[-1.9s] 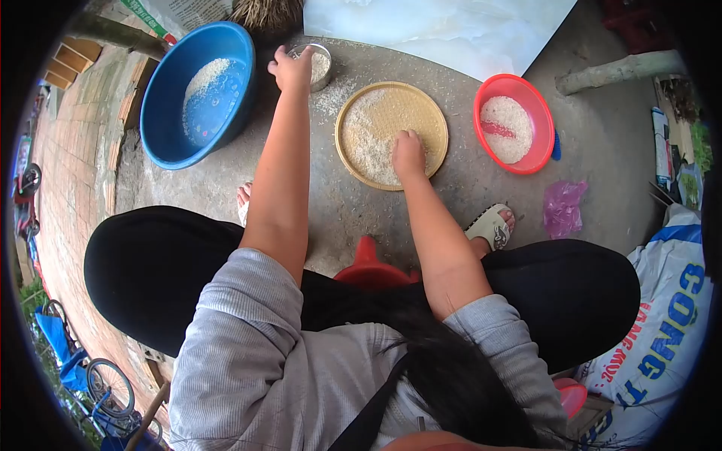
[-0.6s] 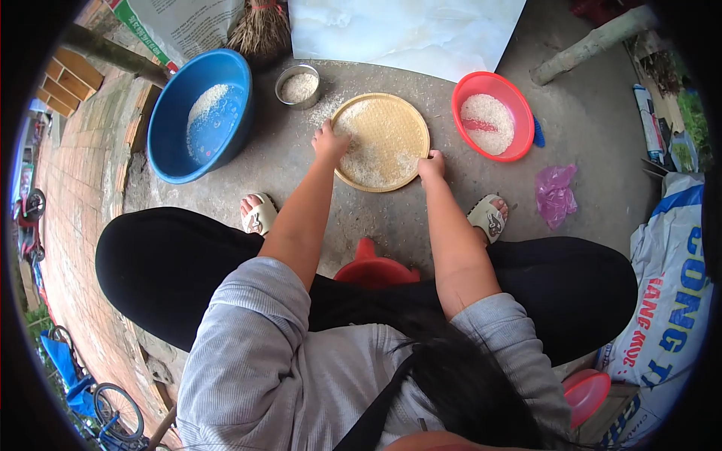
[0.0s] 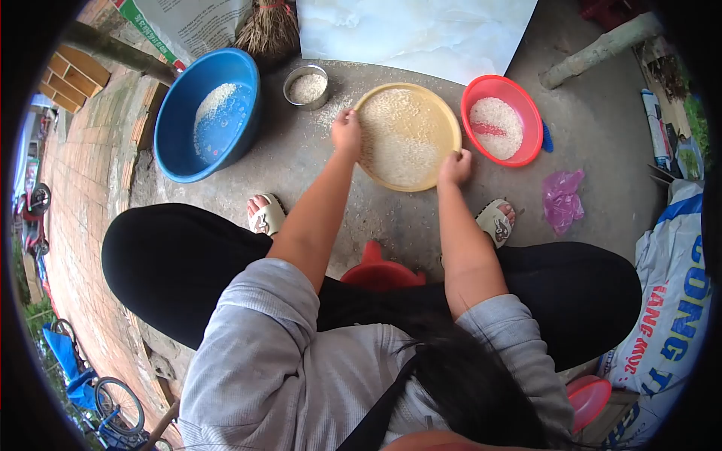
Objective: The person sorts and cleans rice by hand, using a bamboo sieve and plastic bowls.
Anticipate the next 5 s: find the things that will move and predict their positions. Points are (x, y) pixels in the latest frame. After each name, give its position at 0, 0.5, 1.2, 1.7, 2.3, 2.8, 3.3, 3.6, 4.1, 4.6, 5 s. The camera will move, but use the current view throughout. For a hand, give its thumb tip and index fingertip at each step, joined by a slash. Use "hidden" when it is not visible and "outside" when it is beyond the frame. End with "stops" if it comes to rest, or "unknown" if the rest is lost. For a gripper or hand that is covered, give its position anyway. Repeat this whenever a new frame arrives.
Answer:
round bamboo sieve: (407, 136) (410, 146) (369, 142) (368, 138) (401, 144) (410, 143) (409, 143) (379, 140) (385, 139) (405, 137) (394, 134)
left hand: (349, 112)/(350, 111) (358, 121)/(354, 124) (321, 123)/(323, 125) (319, 121)/(322, 123) (345, 122)/(346, 126) (353, 117)/(353, 122) (357, 117)/(356, 121) (323, 123)/(326, 127) (327, 123)/(332, 129) (347, 112)/(351, 116) (336, 115)/(341, 119)
right hand: (453, 151)/(454, 149) (461, 156)/(461, 159) (419, 146)/(422, 149) (423, 142)/(425, 147) (451, 150)/(450, 155) (454, 155)/(452, 159) (457, 158)/(458, 163) (428, 142)/(431, 146) (436, 143)/(438, 147) (453, 149)/(455, 153) (446, 141)/(449, 144)

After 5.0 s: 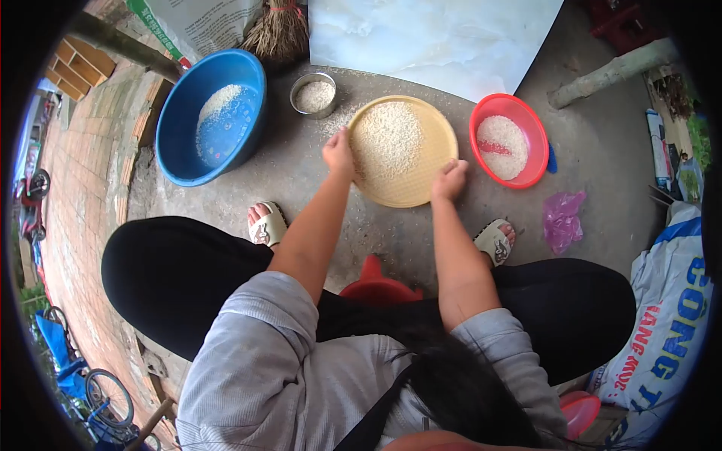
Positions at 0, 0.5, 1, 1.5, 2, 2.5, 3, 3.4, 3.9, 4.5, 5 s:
round bamboo sieve: (402, 151) (405, 155) (416, 155) (414, 159) (410, 154) (387, 158) stops
left hand: (343, 128)/(348, 132) (346, 131)/(350, 134) (360, 125)/(363, 129) (355, 131)/(360, 136) (354, 125)/(358, 129) (337, 140)/(335, 138) (397, 175)/(404, 166) (409, 153)/(412, 141) (392, 157)/(394, 151) (386, 160)/(390, 156) (399, 167)/(405, 151)
right hand: (452, 161)/(455, 164) (455, 164)/(456, 168) (464, 170)/(465, 174) (460, 171)/(460, 175) (454, 170)/(456, 173) (431, 176)/(439, 171) (431, 167)/(439, 162) (420, 158)/(405, 157) (422, 161)/(412, 162) (420, 160)/(412, 162) (415, 158)/(409, 161)

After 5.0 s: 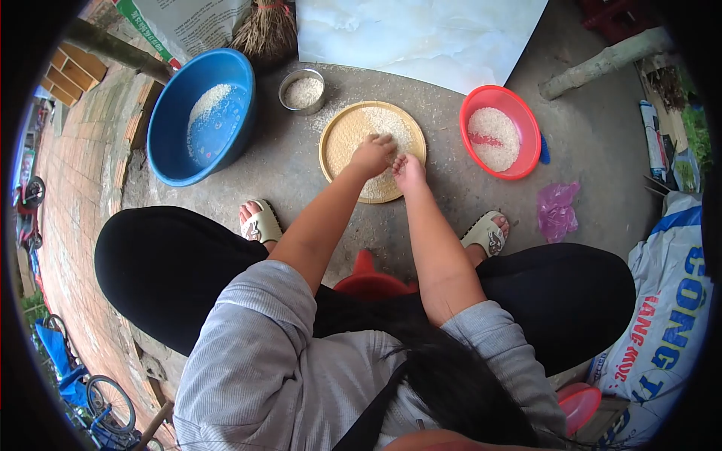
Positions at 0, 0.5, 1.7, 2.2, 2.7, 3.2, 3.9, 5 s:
round bamboo sieve: (372, 151) (372, 151) (372, 151) (372, 151) (372, 151) (373, 151) (400, 151) (368, 152)
left hand: (389, 161)/(395, 145) (381, 146)/(380, 124) (375, 143)/(373, 143) (367, 138)/(381, 139) (314, 77)/(321, 88) (314, 136)/(311, 140) (345, 128)/(343, 132) (377, 142)/(378, 127)
right hand: (405, 151)/(399, 154) (404, 151)/(396, 153) (408, 152)/(399, 153) (362, 145)/(361, 143) (391, 148)/(392, 140) (418, 149)/(427, 145) (442, 161)/(446, 156) (421, 158)/(425, 152)

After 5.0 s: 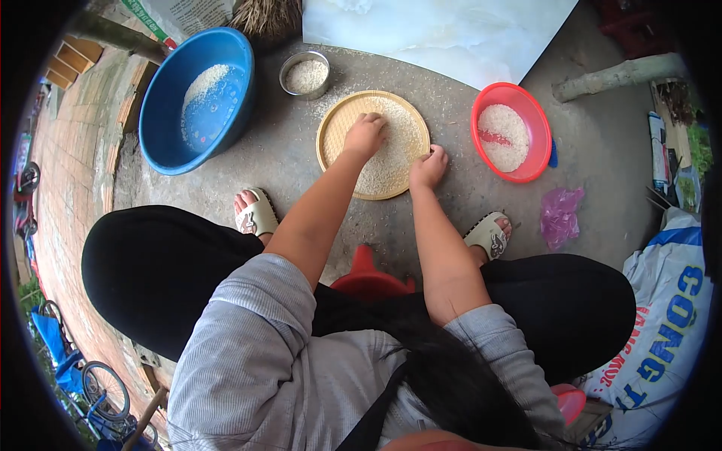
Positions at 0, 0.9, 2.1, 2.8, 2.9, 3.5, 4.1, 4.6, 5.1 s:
left hand: (383, 133)/(385, 117) (353, 143)/(357, 134) (381, 128)/(381, 107) (386, 136)/(388, 116) (383, 150)/(384, 130) (386, 139)/(389, 121) (393, 140)/(394, 133) (355, 119)/(366, 123) (319, 71)/(307, 61)
right hand: (429, 153)/(433, 147) (411, 143)/(402, 144) (404, 128)/(395, 128) (405, 133)/(395, 133) (406, 133)/(397, 133) (407, 136)/(397, 136) (406, 137)/(397, 139) (370, 138)/(367, 132) (409, 135)/(409, 128)

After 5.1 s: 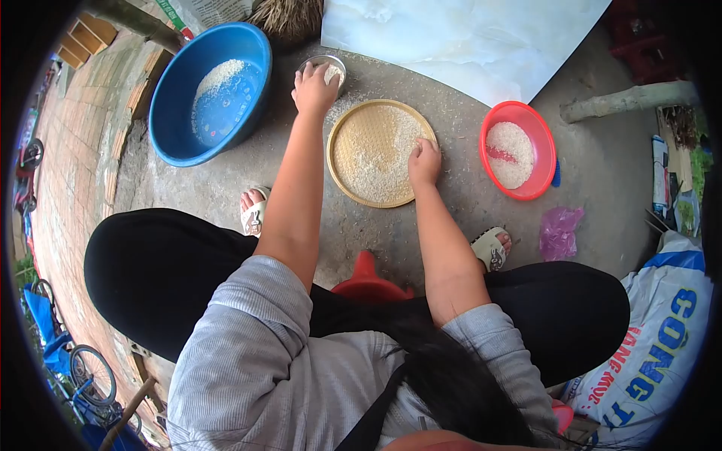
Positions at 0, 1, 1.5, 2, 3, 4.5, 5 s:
round bamboo sieve: (382, 153) (382, 153) (382, 153) (382, 153) (382, 153) (426, 162) (425, 167)
left hand: (338, 76)/(325, 65) (356, 123)/(366, 129) (349, 114)/(363, 118) (347, 113)/(351, 122) (309, 50)/(305, 53) (381, 120)/(376, 124) (381, 123)/(379, 128)
right hand: (420, 147)/(420, 140) (409, 128)/(413, 120) (372, 117)/(372, 116) (388, 133)/(390, 120) (447, 154)/(450, 153) (476, 176)/(474, 181) (475, 180)/(473, 185)

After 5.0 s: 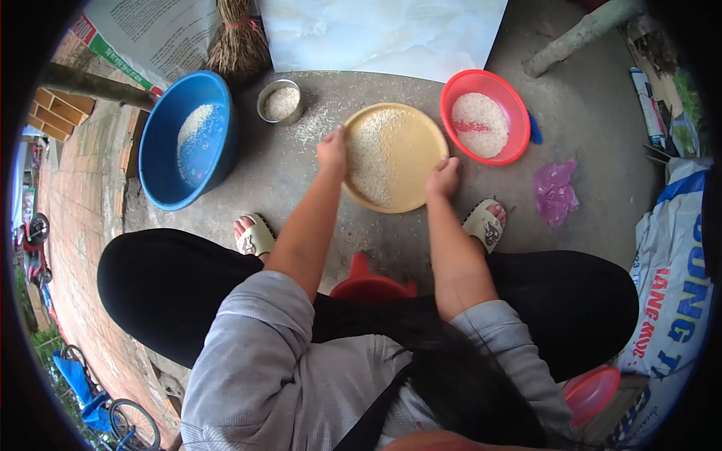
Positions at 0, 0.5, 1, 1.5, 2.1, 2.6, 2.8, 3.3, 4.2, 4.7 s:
round bamboo sieve: (394, 158) (391, 155) (381, 149) (385, 151) (341, 163) (340, 161) (371, 160) (365, 156) (357, 154) (357, 151)
left hand: (341, 128)/(342, 134) (336, 128)/(338, 132) (324, 124)/(328, 128) (332, 125)/(335, 129) (294, 142)/(297, 147) (287, 142)/(291, 147) (317, 139)/(315, 144) (308, 140)/(310, 145) (363, 141)/(356, 123) (366, 117)/(367, 113)
right hand: (445, 157)/(445, 163) (441, 155)/(443, 161) (433, 149)/(435, 155) (438, 153)/(438, 157) (390, 154)/(396, 159) (391, 153)/(396, 157) (422, 154)/(423, 157) (415, 149)/(417, 152) (409, 154)/(414, 147) (389, 121)/(375, 127)

